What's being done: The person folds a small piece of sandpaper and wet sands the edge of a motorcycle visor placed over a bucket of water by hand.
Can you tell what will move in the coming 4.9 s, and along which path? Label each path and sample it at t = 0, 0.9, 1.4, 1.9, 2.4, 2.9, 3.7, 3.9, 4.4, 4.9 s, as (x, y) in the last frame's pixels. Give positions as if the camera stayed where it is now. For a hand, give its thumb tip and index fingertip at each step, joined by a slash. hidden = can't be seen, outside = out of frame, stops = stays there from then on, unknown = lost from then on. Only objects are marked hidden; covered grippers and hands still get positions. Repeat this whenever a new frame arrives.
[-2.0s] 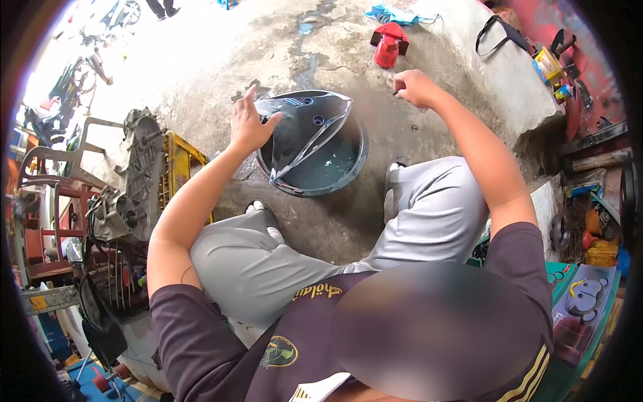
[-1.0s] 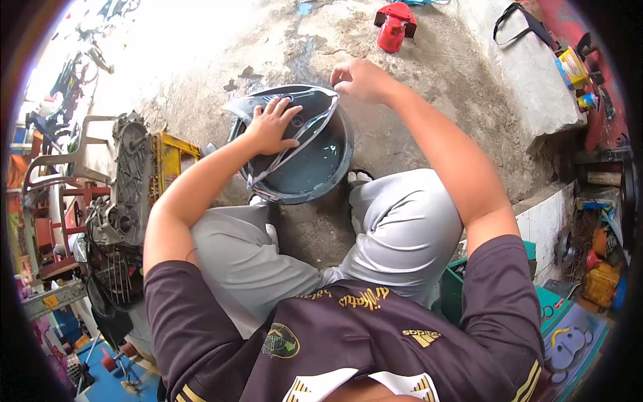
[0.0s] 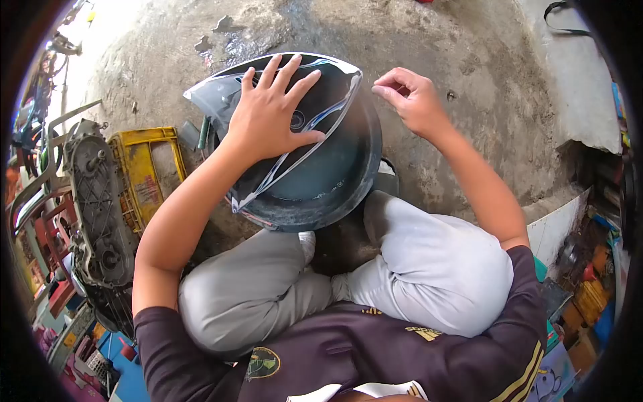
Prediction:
small folded piece of sandpaper: (375, 87) (362, 78) (363, 77) (358, 81) (361, 73) (362, 74) (360, 76) (362, 77) stops
left hand: (316, 132)/(317, 71) (316, 132)/(330, 77) stops
right hand: (377, 89)/(378, 88) (367, 83)/(367, 78) (368, 82)/(367, 78) (364, 85)/(361, 81) (365, 79)/(364, 76) (369, 79)/(366, 74) (365, 82)/(363, 76) (362, 83)/(361, 79) (363, 79)/(362, 82) (361, 85)/(364, 91)

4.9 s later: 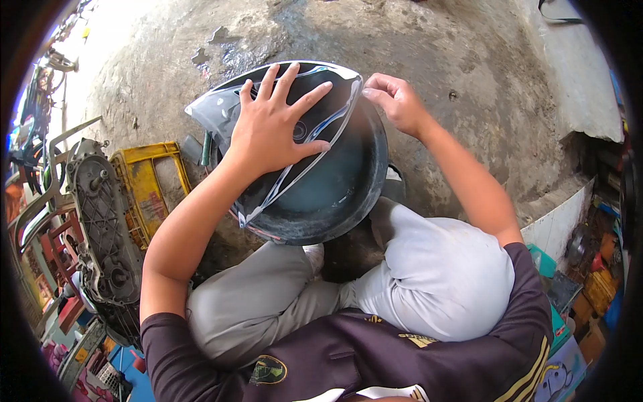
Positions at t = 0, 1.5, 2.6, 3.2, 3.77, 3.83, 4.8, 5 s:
small folded piece of sandpaper: (364, 88) (361, 85) (361, 85) (363, 81) (364, 82) (360, 90) (355, 99) (356, 97)
right hand: (362, 92)/(366, 98) (359, 89)/(366, 92) (361, 87)/(368, 87) (361, 85)/(369, 88) (361, 90)/(369, 90) (361, 91)/(368, 90) (358, 105)/(366, 101) (358, 103)/(362, 97)

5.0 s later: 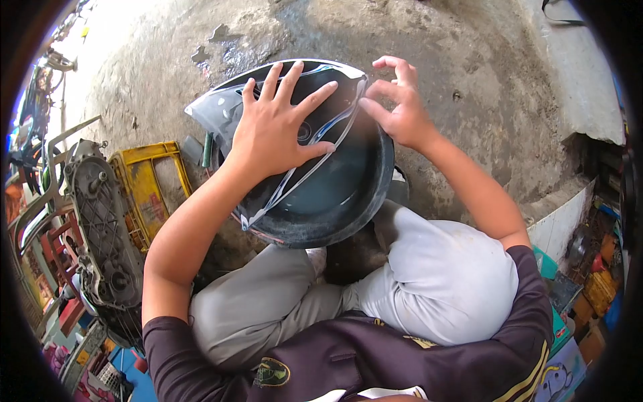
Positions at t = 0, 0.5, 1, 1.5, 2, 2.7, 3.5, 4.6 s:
small folded piece of sandpaper: (362, 97) (360, 105) (349, 126) (346, 130) (353, 116) (354, 112) (364, 94) (368, 85)
right hand: (364, 104)/(368, 97) (360, 114)/(367, 109) (355, 127)/(361, 121) (351, 138)/(358, 132) (357, 124)/(362, 116) (359, 116)/(363, 108) (368, 96)/(375, 92) (368, 94)/(377, 90)

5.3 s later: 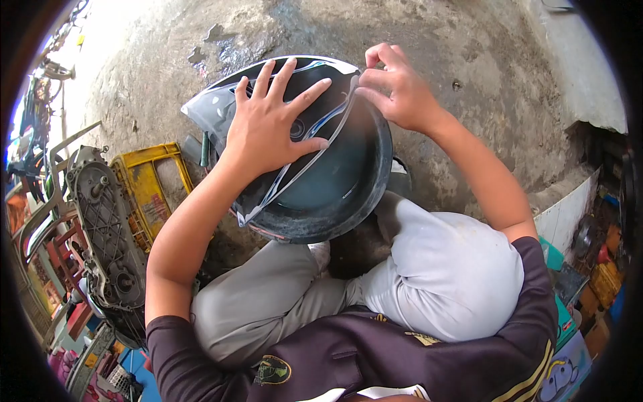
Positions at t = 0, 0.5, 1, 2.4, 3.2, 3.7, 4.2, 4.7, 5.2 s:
small folded piece of sandpaper: (357, 85) (364, 77) (361, 70) (358, 73) (360, 74) (356, 82) stops
right hand: (360, 92)/(366, 85) (365, 84)/(372, 79) (365, 76)/(370, 72) (364, 82)/(361, 76) (366, 77)/(364, 70) (364, 85)/(360, 80) stops

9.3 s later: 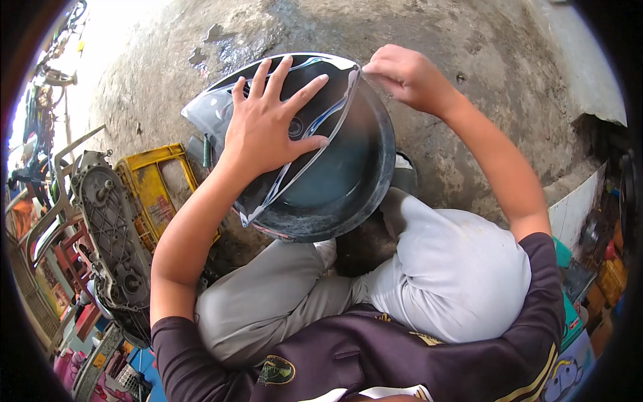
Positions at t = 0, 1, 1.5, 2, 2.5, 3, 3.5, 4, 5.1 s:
right hand: (375, 77)/(367, 69) (366, 73)/(362, 69) stops

